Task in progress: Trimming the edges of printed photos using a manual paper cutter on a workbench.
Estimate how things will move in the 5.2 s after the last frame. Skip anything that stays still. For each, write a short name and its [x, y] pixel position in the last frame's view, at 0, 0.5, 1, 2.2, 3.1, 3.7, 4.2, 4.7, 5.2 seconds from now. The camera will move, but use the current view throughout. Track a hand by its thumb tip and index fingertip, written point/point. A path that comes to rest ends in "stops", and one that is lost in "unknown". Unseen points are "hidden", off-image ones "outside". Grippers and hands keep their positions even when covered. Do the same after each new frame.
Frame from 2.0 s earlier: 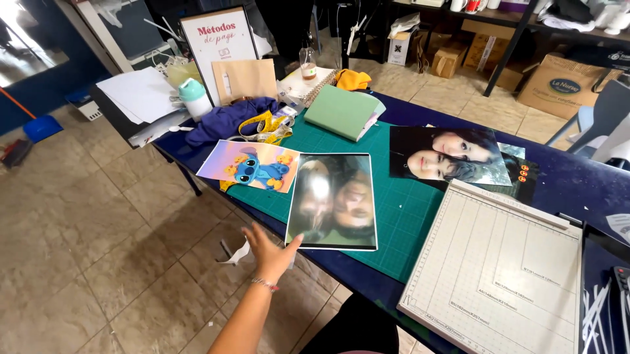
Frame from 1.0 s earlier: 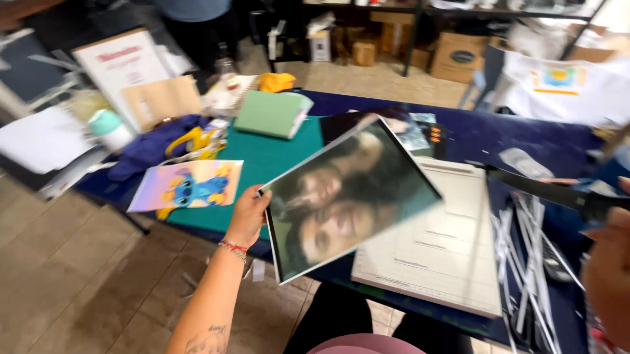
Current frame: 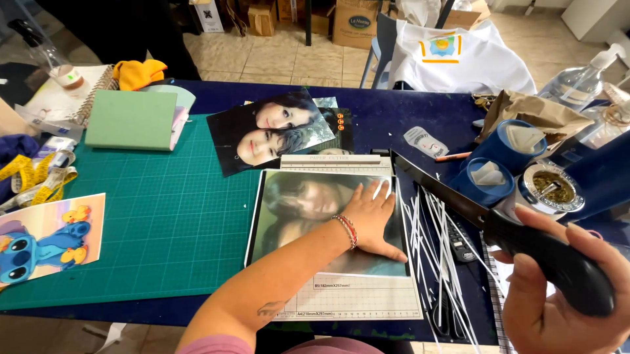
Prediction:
greenish printed photo of a couple: [328, 222] [330, 220] [327, 217] [329, 217] [328, 217] [328, 216] [329, 216] [327, 223] [281, 288]
black paper cutter blade arm: [487, 221] [463, 250] [455, 264] [452, 265] [451, 267] [453, 268] [438, 274] [424, 289] [460, 249]
left hand: [405, 263]/[395, 194] [406, 257]/[390, 191] [406, 254]/[390, 189] [407, 255]/[390, 189] [407, 255]/[390, 189] [408, 255]/[390, 189] [409, 257]/[391, 190] [406, 254]/[393, 187] [317, 244]/[311, 217]
right hand: [525, 255]/[575, 238] [502, 315]/[527, 300] [487, 328]/[513, 330] [482, 330]/[507, 335] [483, 338]/[503, 339] [482, 333]/[506, 342] [465, 347]/outside outside [485, 300]/[512, 300]

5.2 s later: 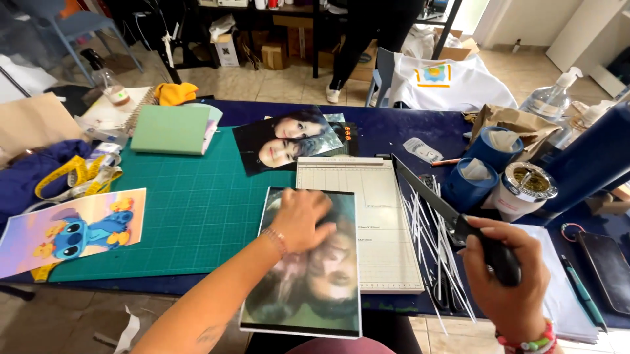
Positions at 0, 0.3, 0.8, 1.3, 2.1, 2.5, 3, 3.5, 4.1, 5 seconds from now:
greenish printed photo of a couple: [305, 258] [308, 252] [319, 228] [313, 223] [337, 203] [338, 203] [339, 203] [341, 205] [342, 209] [344, 211]
black paper cutter blade arm: [455, 218] [457, 208] [457, 206] [453, 204] [450, 225] [440, 233] [440, 236] [440, 238] [440, 240] [433, 250]
left hand: [335, 225]/[328, 206] [340, 249]/[324, 214] [429, 204]/[433, 202] [422, 232]/[436, 235] [393, 245]/[395, 190] [394, 246]/[395, 190] [393, 244]/[396, 190] [394, 245]/[396, 190] [408, 249]/[396, 192] [410, 248]/[399, 191]
right hand: [472, 239]/[490, 233] [479, 217]/[493, 214] [477, 217]/[488, 212] [477, 217]/[486, 214] [476, 255]/[488, 254] [465, 278]/[477, 282] [461, 284]/[477, 285] [460, 285]/[475, 288] [460, 285]/[473, 287] [452, 304]/[467, 307]

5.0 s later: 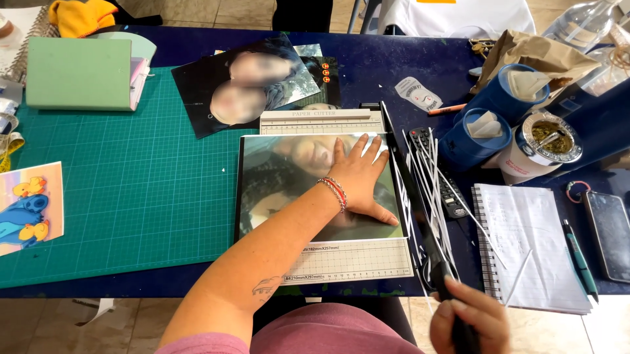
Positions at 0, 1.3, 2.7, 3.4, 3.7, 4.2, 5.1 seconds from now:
greenish printed photo of a couple: [318, 187] [298, 221] [338, 200] stops
black paper cutter blade arm: [426, 236] [486, 188] [499, 145] stops
left hand: [398, 227]/[387, 153] [410, 158]/[411, 156] [379, 216]/[373, 143] stops
right hand: [446, 302]/[464, 310] [527, 183]/[535, 180] [540, 104]/[551, 130] [543, 109]/[559, 122] [544, 109]/[552, 123] stops

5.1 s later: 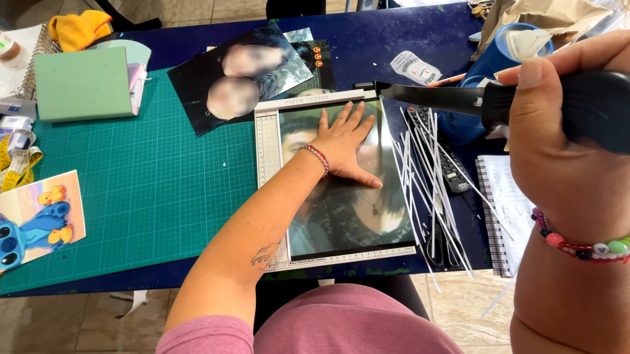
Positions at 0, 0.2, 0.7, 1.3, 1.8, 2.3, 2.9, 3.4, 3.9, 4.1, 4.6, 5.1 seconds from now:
right hand: [537, 53]/[546, 70] [540, 53]/[544, 68] [544, 54]/[547, 67] [547, 56]/[533, 80] [548, 56]/[532, 81] [551, 53]/[528, 81] [554, 50]/[538, 70] [554, 50]/[540, 69] [555, 49]/[538, 68] [554, 49]/[544, 66] [556, 49]/[538, 69] [557, 47]/[535, 71]

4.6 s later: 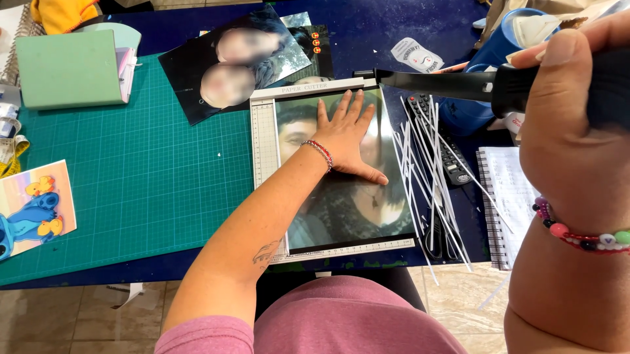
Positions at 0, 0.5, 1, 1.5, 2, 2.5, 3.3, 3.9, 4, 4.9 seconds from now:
black paper cutter blade arm: [496, 88] [495, 87] [492, 89] [492, 90] [498, 87] [499, 90] [478, 158] [503, 53] stops
left hand: [387, 187]/[372, 105] [386, 186]/[371, 106] [385, 186]/[371, 106] [387, 186]/[375, 103] [386, 187]/[378, 102] [387, 187]/[379, 102] [388, 187]/[383, 97] stops
right hand: [574, 32]/[553, 54] [576, 30]/[549, 56] [570, 36]/[543, 63] [573, 41]/[541, 68] [577, 34]/[547, 63] [569, 41]/[563, 58] [540, 157]/[513, 158] outside outside outside

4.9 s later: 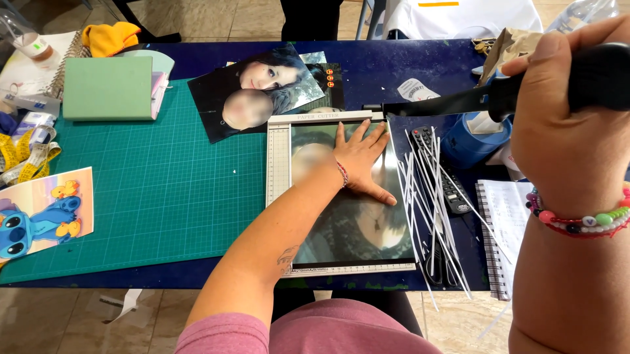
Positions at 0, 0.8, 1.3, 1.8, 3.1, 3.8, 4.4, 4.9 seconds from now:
right hand: [558, 34]/[559, 50] [558, 40]/[560, 48] [558, 42]/[506, 76] [560, 47]/[510, 79] [554, 50]/[504, 79] [557, 52]/[505, 79] [556, 47]/[506, 80] [560, 54]/[506, 77]

